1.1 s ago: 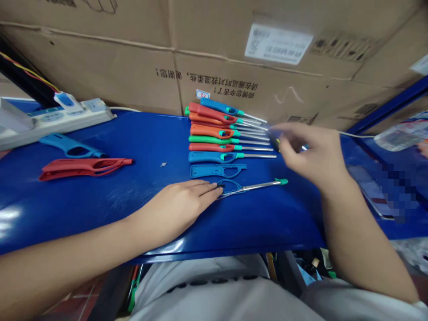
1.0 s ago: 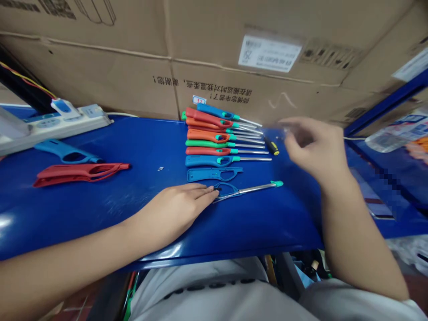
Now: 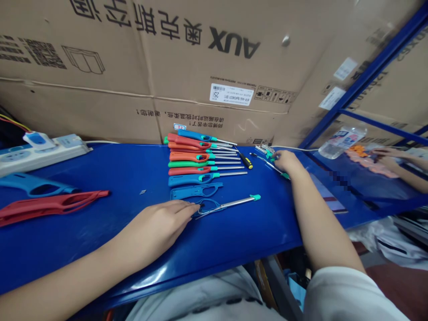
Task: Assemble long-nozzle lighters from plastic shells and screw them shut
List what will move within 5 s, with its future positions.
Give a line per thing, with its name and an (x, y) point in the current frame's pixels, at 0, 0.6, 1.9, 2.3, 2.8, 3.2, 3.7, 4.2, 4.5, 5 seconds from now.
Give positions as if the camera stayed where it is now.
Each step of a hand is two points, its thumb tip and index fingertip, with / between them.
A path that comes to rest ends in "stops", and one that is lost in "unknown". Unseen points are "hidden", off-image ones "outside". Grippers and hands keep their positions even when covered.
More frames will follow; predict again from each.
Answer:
small green plastic trigger: hidden (278, 154) (237, 186) (231, 188) (210, 200) (205, 206) (203, 207) stops
right hand: (275, 163)/(270, 159) (271, 156)/(273, 156) (241, 190)/(245, 190) (234, 192)/(240, 192) (218, 201)/(219, 203) (212, 207)/(211, 209) (211, 208)/(212, 212) stops

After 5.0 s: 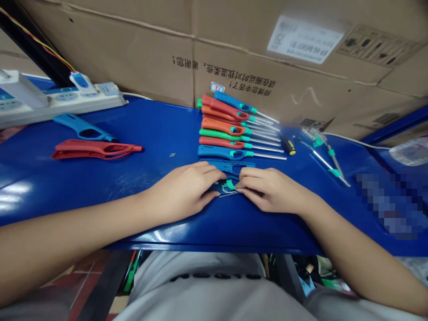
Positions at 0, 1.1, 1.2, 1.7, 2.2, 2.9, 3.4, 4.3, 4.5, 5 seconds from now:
small green plastic trigger: (229, 185) (230, 184) (232, 183) (239, 183) (238, 184) (240, 184) (239, 182) (237, 183) (238, 183) (249, 187)
left hand: (218, 191)/(227, 181) (219, 191)/(224, 183) (219, 190)/(224, 183) (222, 191)/(224, 183) (220, 190)/(226, 180) (213, 190)/(230, 183) (219, 189)/(228, 178) (217, 187)/(221, 186) (212, 189)/(218, 185) (210, 188)/(235, 183)
right hand: (241, 190)/(239, 194) (239, 188)/(239, 190) (239, 188)/(238, 189) (240, 187)/(239, 191) (242, 189)/(240, 192) (239, 186)/(240, 191) (240, 187)/(240, 189) (235, 186)/(237, 189) (235, 186)/(238, 188) (240, 184)/(239, 185)

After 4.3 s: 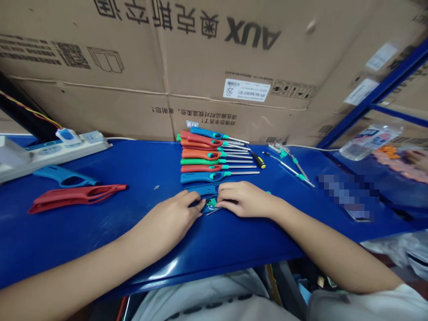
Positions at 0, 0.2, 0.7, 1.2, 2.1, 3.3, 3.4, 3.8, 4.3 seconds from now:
small silver metal lever: hidden hidden hidden hidden hidden (278, 153) (281, 152) (231, 153) (200, 193)
left hand: (201, 210)/(206, 209) (197, 213)/(203, 208) (195, 213)/(217, 203) (187, 212)/(216, 205) (205, 217)/(219, 208) (204, 217)/(220, 210) (204, 217)/(218, 210) (211, 204)/(215, 184) (208, 195)/(214, 195)
right hand: (217, 206)/(221, 209) (217, 207)/(221, 208) (221, 204)/(221, 204) (282, 142)/(276, 139) (276, 154)/(271, 153) (270, 152)/(272, 148) (271, 149)/(273, 145) (237, 159)/(233, 158) (216, 209)/(205, 211)

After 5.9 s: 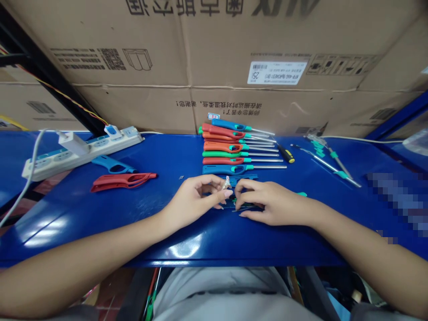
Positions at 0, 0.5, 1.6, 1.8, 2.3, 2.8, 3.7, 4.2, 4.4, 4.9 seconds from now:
small silver metal lever: (226, 185) (226, 185) (228, 190) (228, 192) (226, 192) (228, 191) (224, 194) (226, 190) (227, 188) (228, 185)
right hand: (244, 214)/(238, 212) (243, 209)/(240, 212) (246, 195)/(245, 194) (241, 195)/(244, 190) (240, 203)/(239, 197) (238, 192)/(242, 192) (234, 191)/(239, 193) (237, 189)/(237, 189) (238, 192)/(237, 190) (239, 197)/(239, 194)

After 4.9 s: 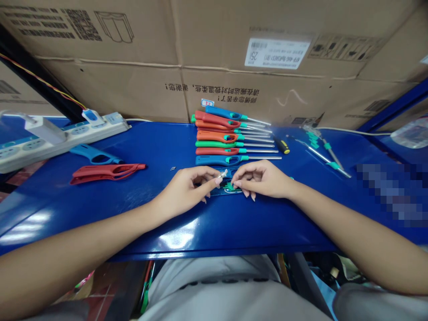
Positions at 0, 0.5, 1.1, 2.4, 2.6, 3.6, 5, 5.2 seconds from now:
small silver metal lever: (222, 177) (223, 181) (218, 185) (218, 185) (221, 185) stops
left hand: (226, 181)/(225, 180) (226, 187)/(224, 183) (226, 189)/(225, 185) stops
right hand: (233, 188)/(233, 186) (233, 180)/(232, 185) (232, 184)/(232, 186) (232, 184)/(233, 187) (232, 185)/(233, 189) (233, 179)/(237, 185) (233, 180)/(237, 186) (232, 185)/(236, 186)

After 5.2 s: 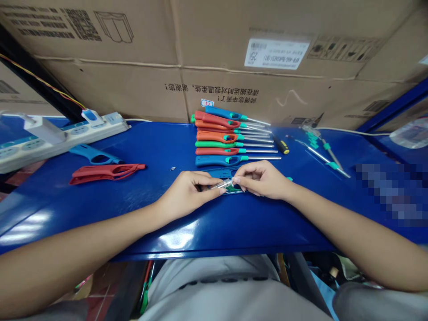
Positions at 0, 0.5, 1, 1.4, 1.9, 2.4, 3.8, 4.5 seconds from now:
small silver metal lever: (223, 185) (221, 184) (220, 182) (222, 183) (221, 182) (221, 179) (217, 193) (217, 194)
left hand: (226, 191)/(230, 185) (224, 190)/(226, 185) (224, 188)/(226, 184) (224, 189)/(227, 182) (224, 189)/(227, 183) (224, 185)/(221, 174) (213, 195)/(215, 194) (213, 196)/(214, 195)
right hand: (231, 185)/(236, 186) (231, 178)/(238, 186) (231, 176)/(235, 183) (231, 180)/(235, 185) (230, 176)/(236, 183) (234, 167)/(234, 178) (236, 164)/(237, 177) (254, 187)/(259, 190)

